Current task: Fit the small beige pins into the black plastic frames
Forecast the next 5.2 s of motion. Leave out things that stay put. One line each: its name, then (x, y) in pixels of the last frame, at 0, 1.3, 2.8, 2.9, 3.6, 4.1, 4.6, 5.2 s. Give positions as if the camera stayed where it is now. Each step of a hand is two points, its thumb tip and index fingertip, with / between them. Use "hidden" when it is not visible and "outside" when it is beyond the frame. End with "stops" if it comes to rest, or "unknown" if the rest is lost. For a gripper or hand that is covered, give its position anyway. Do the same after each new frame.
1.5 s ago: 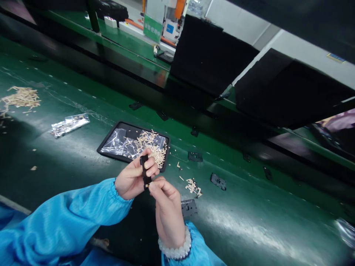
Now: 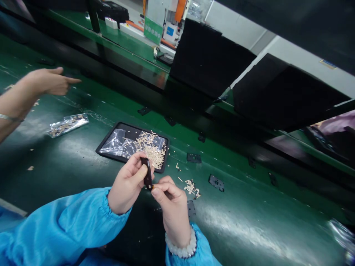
black plastic frame: (148, 173) (146, 171) (159, 177) (159, 178) (159, 184) (160, 182) (211, 145) (216, 147)
black plastic frame: (171, 121) (171, 121) (171, 121) (171, 121) (171, 121) (171, 121) (171, 121) (207, 131)
left hand: (151, 165)/(146, 158) (150, 164)/(143, 157) (161, 178)/(161, 180) (160, 178)/(160, 181) (154, 180)/(157, 187) (155, 177)/(162, 179) (159, 181)/(167, 172) (160, 179)/(166, 172)
right hand: (151, 189)/(150, 191) (156, 188)/(156, 183) (164, 183)/(162, 184) (164, 184)/(162, 185) (162, 192)/(165, 195) (161, 186)/(162, 186) (211, 146)/(211, 143) (202, 136)/(200, 137)

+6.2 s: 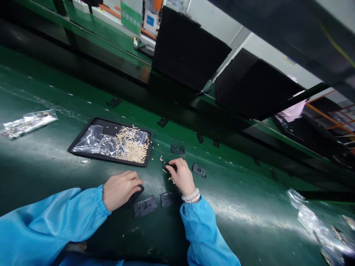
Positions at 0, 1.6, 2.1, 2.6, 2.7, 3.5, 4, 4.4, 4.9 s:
black plastic frame: (135, 194) hidden hidden hidden (129, 198) stops
left hand: (140, 185)/(142, 184) outside unknown

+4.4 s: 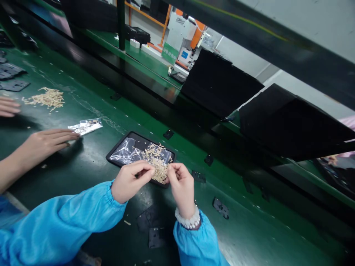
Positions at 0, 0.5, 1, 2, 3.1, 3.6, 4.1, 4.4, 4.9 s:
black plastic frame: (146, 220) (146, 220) (146, 220) (146, 220) (169, 209) (176, 192) (165, 191) (164, 194) (164, 197)
small beige pin: hidden hidden hidden (166, 192) (181, 220) (184, 207) (178, 213) (166, 214) (163, 213)
left hand: (153, 171)/(155, 175) (154, 169)/(154, 173) (154, 175)/(159, 178) (162, 188)/(164, 193) (167, 197)/(170, 191) (165, 194)/(173, 178) (172, 190)/(166, 187) (173, 195)/(164, 190) (172, 197)/(165, 193)
right hand: (169, 167)/(167, 169) (163, 172)/(158, 170) (162, 177)/(155, 177) (168, 190)/(167, 195) (184, 217)/(182, 223) (187, 210)/(184, 213) (185, 211)/(182, 222) (170, 210)/(167, 221) (166, 210)/(165, 220)

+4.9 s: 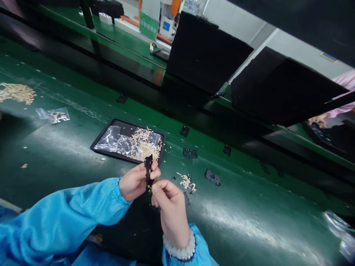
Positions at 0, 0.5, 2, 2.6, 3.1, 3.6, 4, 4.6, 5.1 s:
black plastic frame: (149, 174) (152, 173) (151, 172) (150, 172) (151, 173) (151, 167) (156, 172) (157, 172) (159, 175)
small beige pin: (150, 188) (152, 188) (153, 186) (155, 187) (157, 187) (156, 180) (158, 181) (160, 178) hidden
left hand: (157, 172)/(151, 171) (158, 171)/(154, 172) (151, 170)/(152, 171) (146, 170)/(150, 170) (146, 171)/(151, 169) (152, 163)/(149, 169) (160, 166)/(151, 178) (161, 169)/(153, 180) (158, 176)/(159, 181)
right hand: (153, 185)/(154, 194) (152, 185)/(154, 193) (160, 188)/(157, 197) (161, 190)/(156, 195) (161, 192)/(159, 195) (160, 198)/(156, 195) (163, 182)/(160, 179) (156, 185)/(156, 190) (161, 185)/(160, 180)

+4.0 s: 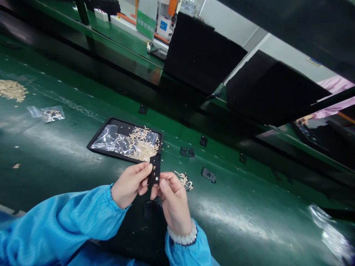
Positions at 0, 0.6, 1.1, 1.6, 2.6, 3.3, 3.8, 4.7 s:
black plastic frame: (154, 170) (155, 169) (157, 172) (188, 127) (197, 135) stops
black plastic frame: hidden hidden hidden hidden (208, 159) (164, 177) (161, 176) (161, 176)
small beige pin: hidden hidden hidden hidden hidden hidden (156, 176) (149, 165)
left hand: (158, 165)/(149, 177) (159, 167)/(151, 178) (156, 175)/(157, 179) (161, 173)/(162, 180) (177, 174)/(178, 173) (160, 164)/(159, 170) (155, 171)/(154, 178) (145, 167)/(149, 169)
right hand: (162, 180)/(158, 178) (154, 183)/(154, 188) (159, 183)/(158, 178) (183, 132)/(182, 128) (206, 164)/(204, 160) (168, 187)/(162, 185) (156, 179)/(155, 179) (153, 170)/(149, 168)

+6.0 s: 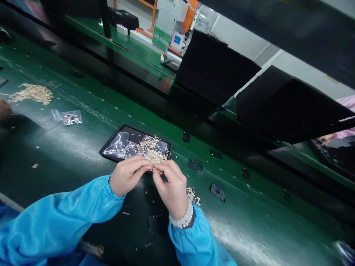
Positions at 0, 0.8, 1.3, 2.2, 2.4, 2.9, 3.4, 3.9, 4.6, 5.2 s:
black plastic frame: (173, 192) (173, 192) (177, 195) (181, 204) (170, 187) (165, 188) (166, 191) (166, 191) (171, 190) (171, 190)
small beige pin: (153, 167) (162, 169) (204, 194) (196, 200) (188, 200) (166, 207) (165, 208) (165, 207) (168, 202) (171, 201)
left hand: (149, 165)/(153, 168) (157, 167)/(158, 172) (175, 195)/(181, 188) (171, 198)/(177, 191) (172, 183)/(167, 183) (171, 185)/(162, 181) (172, 187)/(161, 183) (172, 187)/(162, 184) (172, 182)/(167, 187) (167, 183)/(167, 181)
right hand: (157, 169)/(151, 168) (166, 169)/(163, 166) (205, 193)/(203, 199) (197, 201)/(194, 204) (190, 202)/(187, 211) (171, 205)/(169, 219) (169, 205)/(168, 219) (168, 204)/(168, 219) (172, 207)/(170, 214) (161, 217)/(157, 211)

